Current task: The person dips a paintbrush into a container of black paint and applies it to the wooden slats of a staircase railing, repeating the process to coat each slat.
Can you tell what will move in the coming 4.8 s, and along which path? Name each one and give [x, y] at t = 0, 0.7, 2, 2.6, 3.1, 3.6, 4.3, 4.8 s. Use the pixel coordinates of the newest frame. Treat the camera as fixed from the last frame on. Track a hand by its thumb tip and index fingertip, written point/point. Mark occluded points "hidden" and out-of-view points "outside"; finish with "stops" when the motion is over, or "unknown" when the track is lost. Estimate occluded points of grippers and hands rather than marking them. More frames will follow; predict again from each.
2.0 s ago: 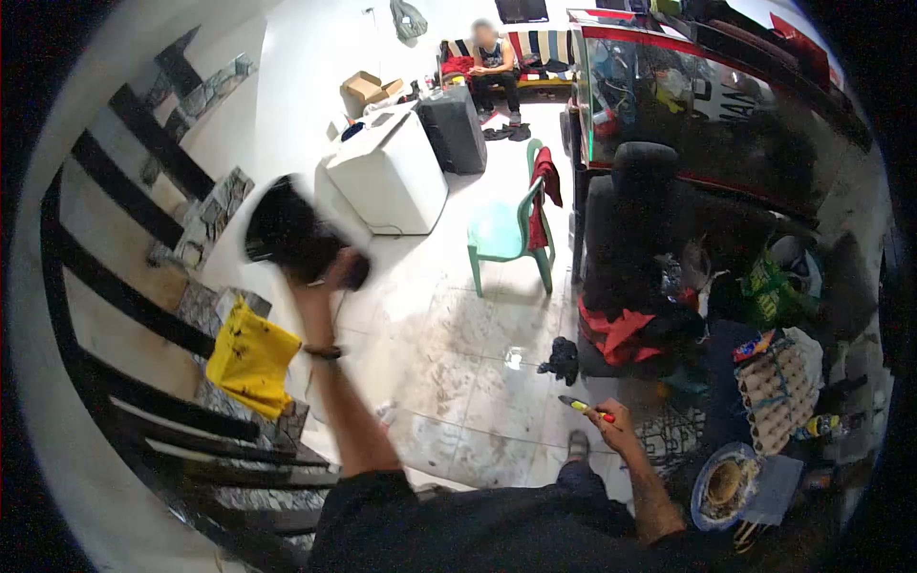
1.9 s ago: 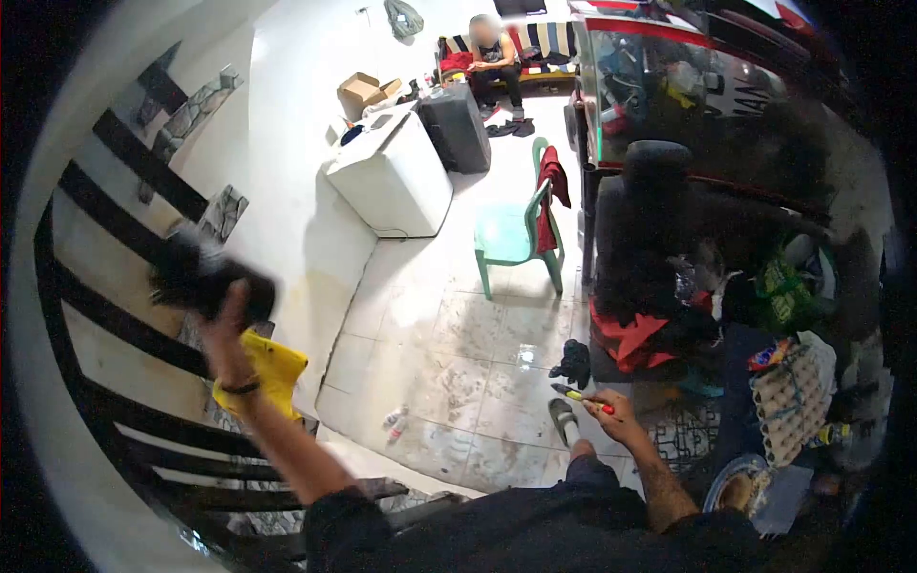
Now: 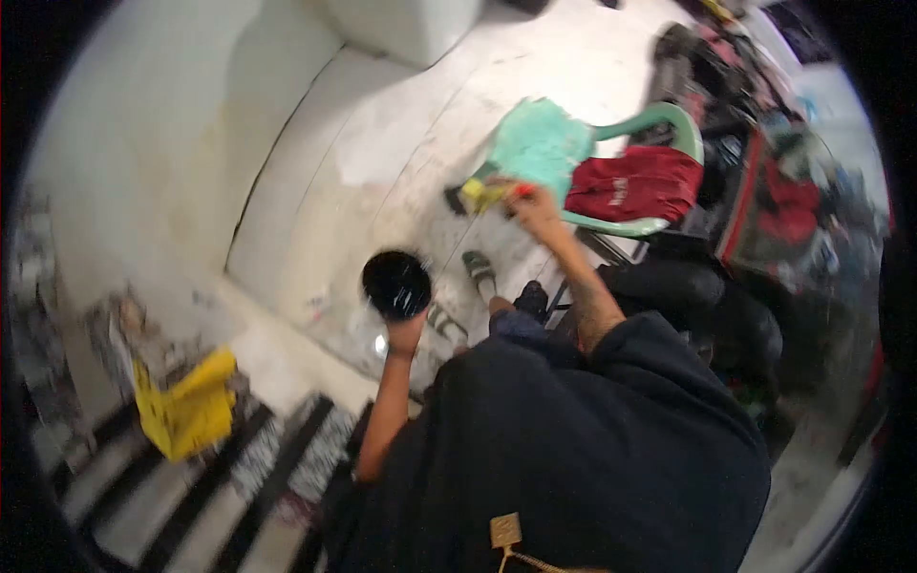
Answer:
can of black paint: [397, 285] [427, 192] [340, 367] [342, 440] [338, 464] [374, 467] [413, 479] [398, 519]
yellow paintbrush with red tip: [487, 193] [454, 174] [368, 344] [360, 421] [356, 444] [390, 448] [433, 468] [412, 508]
green plastic chair draped with red cloth: [573, 162] [573, 162] [587, 192] [521, 288] [501, 312] [502, 312] [488, 337] [470, 373]
left hand: [426, 300]/[416, 283] [440, 211]/[425, 187] [384, 352]/[347, 333] [377, 430]/[342, 420] [365, 452]/[345, 439] [396, 445]/[373, 442] [432, 479]/[412, 471] [414, 512]/[395, 512]
right hand: [503, 196]/[501, 198] [522, 163]/[497, 153] [591, 272]/[596, 263] [559, 350]/[566, 342] [549, 372]/[558, 361] [541, 362]/[548, 347] [550, 385]/[560, 365] [559, 405]/[561, 394]

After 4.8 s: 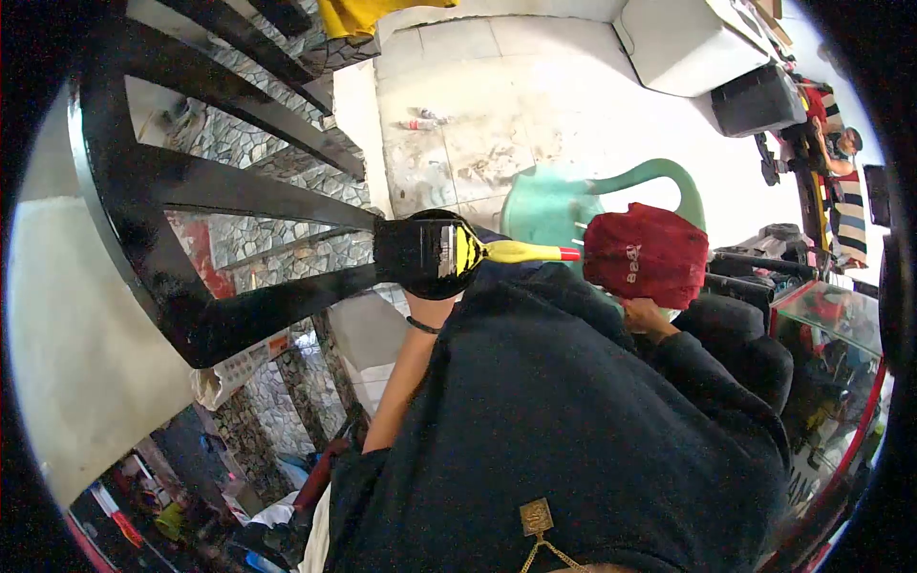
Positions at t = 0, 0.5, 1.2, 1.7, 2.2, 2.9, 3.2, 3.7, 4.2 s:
can of black paint: [434, 258] [401, 234] [397, 156] hidden hidden hidden hidden [414, 147] [406, 142]
yellow paintbrush with red tip: [479, 252] [441, 219] [432, 160] hidden hidden hidden hidden [425, 131] [415, 117]
green plastic chair draped with red cloth: [587, 222] [574, 193] [518, 174] [533, 176] hidden hidden hidden hidden hidden
left hand: [465, 265]/[454, 237] [419, 238]/[404, 216] [393, 159]/[375, 152] unknown
right hand: [622, 320]/[627, 314] [622, 289]/[624, 284] [492, 166]/[501, 163] [496, 172]/[504, 172] [490, 158]/[497, 156] [492, 152]/[495, 148] [491, 146]/[490, 141] [457, 128]/[429, 106] [445, 103]/[429, 98]

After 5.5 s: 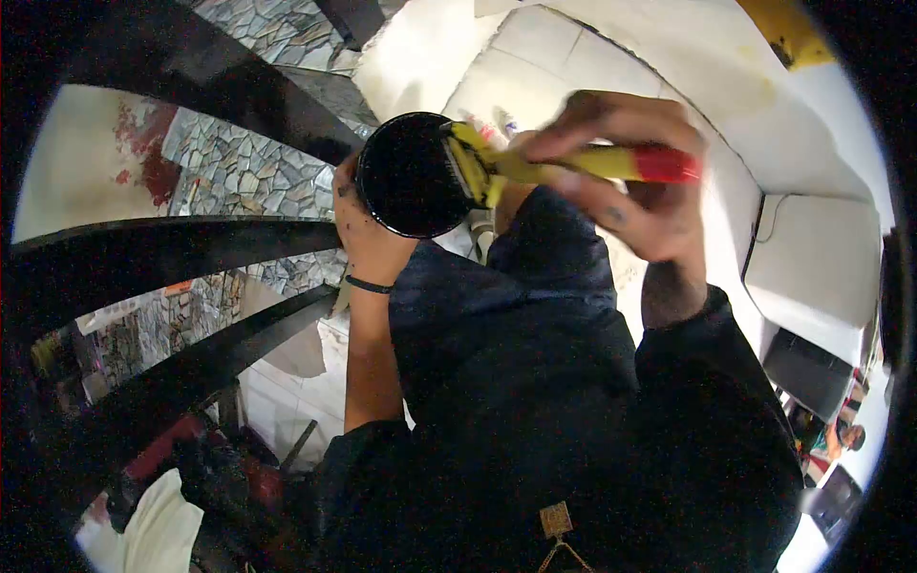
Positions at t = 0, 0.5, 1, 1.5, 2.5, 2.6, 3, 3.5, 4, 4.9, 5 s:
can of black paint: [415, 175] [417, 177] [401, 172] [408, 173] [417, 167] [416, 166] [420, 169] [410, 180] [412, 184] [415, 197] [413, 195]
yellow paintbrush with red tip: [504, 166] [500, 158] [515, 164] [505, 155] [492, 152] [505, 147] [498, 147] [456, 179] [426, 172] [393, 189] [383, 175]
left hand: [429, 201]/[377, 158] [439, 197]/[390, 143] [427, 194]/[383, 152] [434, 181]/[390, 147] [437, 188]/[409, 159] [438, 189]/[409, 158] [433, 197]/[401, 166] [417, 202]/[361, 173] [414, 210]/[361, 180] [412, 213]/[367, 189] [414, 215]/[370, 191]
right hand: [543, 177]/[540, 153] [507, 171]/[508, 143] [570, 175]/[547, 153] [553, 173]/[538, 155] [524, 149]/[506, 142] [538, 144]/[515, 133] [537, 136]/[516, 133] [480, 154]/[473, 150] [461, 149]/[458, 150] [336, 158]/[384, 140] [320, 132]/[380, 133]

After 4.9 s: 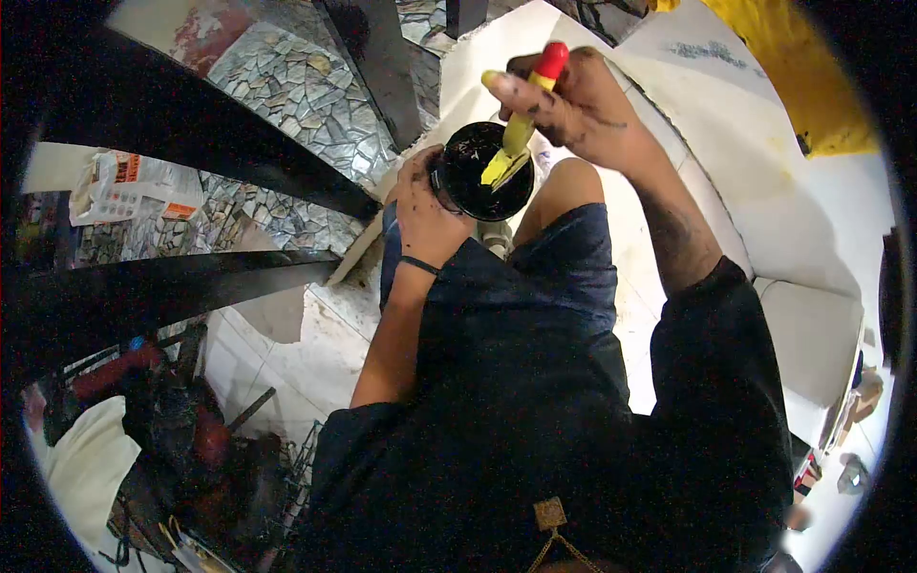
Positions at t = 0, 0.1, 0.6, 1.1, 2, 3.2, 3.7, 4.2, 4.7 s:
can of black paint: [483, 172] [480, 170] [486, 180] [505, 165] [494, 173] [482, 170] [481, 167] [484, 165] [475, 164]
yellow paintbrush with red tip: [514, 140] [518, 123] [552, 160] [579, 170] [566, 166] [567, 189] [583, 183] [561, 171] [563, 180]
left hand: [474, 186]/[444, 150] [473, 189]/[444, 153] [480, 200]/[449, 162] [494, 178]/[464, 145] [491, 182]/[448, 149] [482, 189]/[445, 160] [481, 192]/[441, 162] [471, 189]/[442, 154] [471, 191]/[433, 158]
right hand: [492, 92]/[511, 103] [497, 66]/[517, 95] [566, 114]/[561, 132] [612, 146]/[602, 142] [616, 133]/[583, 149] [575, 196]/[575, 183] [597, 190]/[598, 175] [594, 198]/[580, 163] [604, 210]/[592, 175]

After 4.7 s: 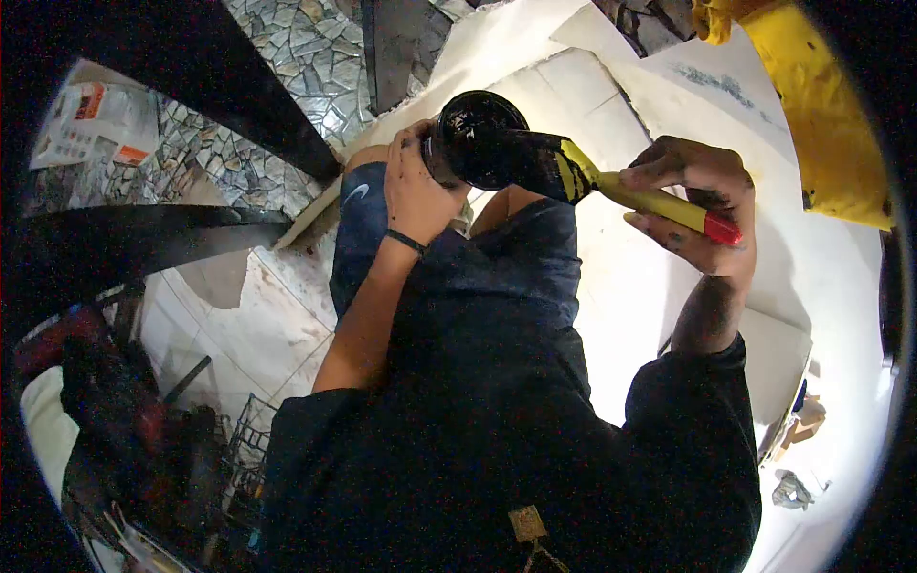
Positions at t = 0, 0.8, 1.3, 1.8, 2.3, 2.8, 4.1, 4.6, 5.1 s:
can of black paint: [477, 140] [457, 144] stops
yellow paintbrush with red tip: [602, 182] [568, 176] [547, 178] [576, 186] [552, 183] [561, 166] [578, 207] [566, 184] [550, 183]
left hand: [465, 169]/[433, 125] [444, 177]/[404, 136] stops
right hand: [635, 223]/[637, 186] [616, 218]/[603, 176] [604, 249]/[579, 186] [628, 239]/[610, 202] [609, 235]/[580, 197] [611, 220]/[607, 180] [684, 301]/[640, 260] [645, 243]/[622, 224] [650, 240]/[603, 230]

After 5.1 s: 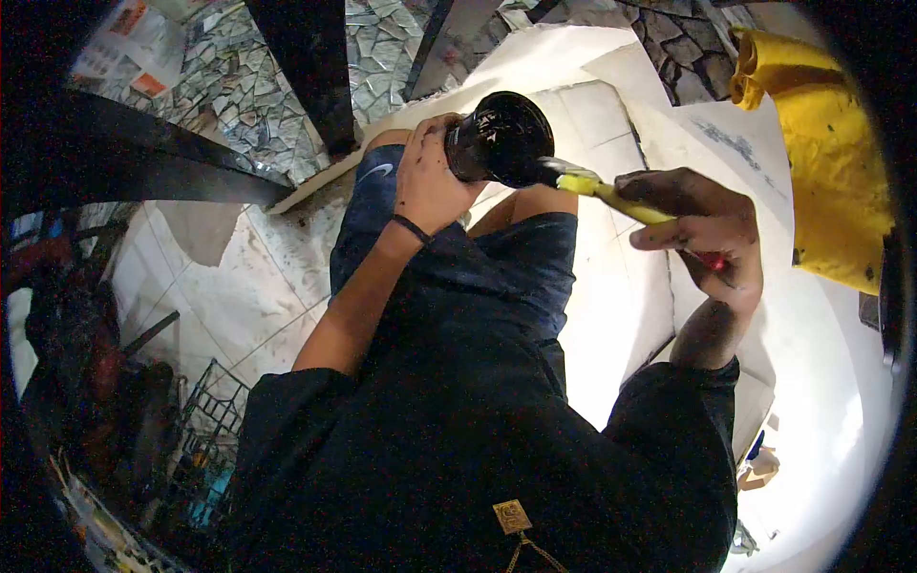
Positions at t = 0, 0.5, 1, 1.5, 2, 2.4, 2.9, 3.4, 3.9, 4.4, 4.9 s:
can of black paint: [504, 140] [500, 134] [504, 133] [499, 125] [487, 98] [510, 92] [504, 119] [498, 120] [504, 119] [514, 103] [512, 104]
yellow paintbrush with red tip: [605, 192] [656, 182] [627, 176] [650, 176] [660, 183] [637, 151] [638, 71] [621, 40] [633, 41] [636, 52] [626, 48]
left hand: [484, 170]/[453, 120] [489, 170]/[454, 122] [493, 164]/[465, 115] [498, 164]/[469, 108] [512, 151]/[488, 101] [519, 132]/[504, 95] [505, 153]/[497, 109] [494, 149]/[492, 98] [501, 153]/[500, 103] [521, 138]/[510, 84] [517, 142]/[514, 93]
right hand: [676, 256]/[643, 240] [705, 251]/[702, 223] [670, 206]/[678, 175] [714, 225]/[686, 178] [700, 205]/[682, 182] [681, 178]/[654, 160] [663, 91]/[652, 83] [645, 53]/[638, 47] [658, 58]/[651, 50] [662, 61]/[652, 55] [653, 56]/[645, 52]

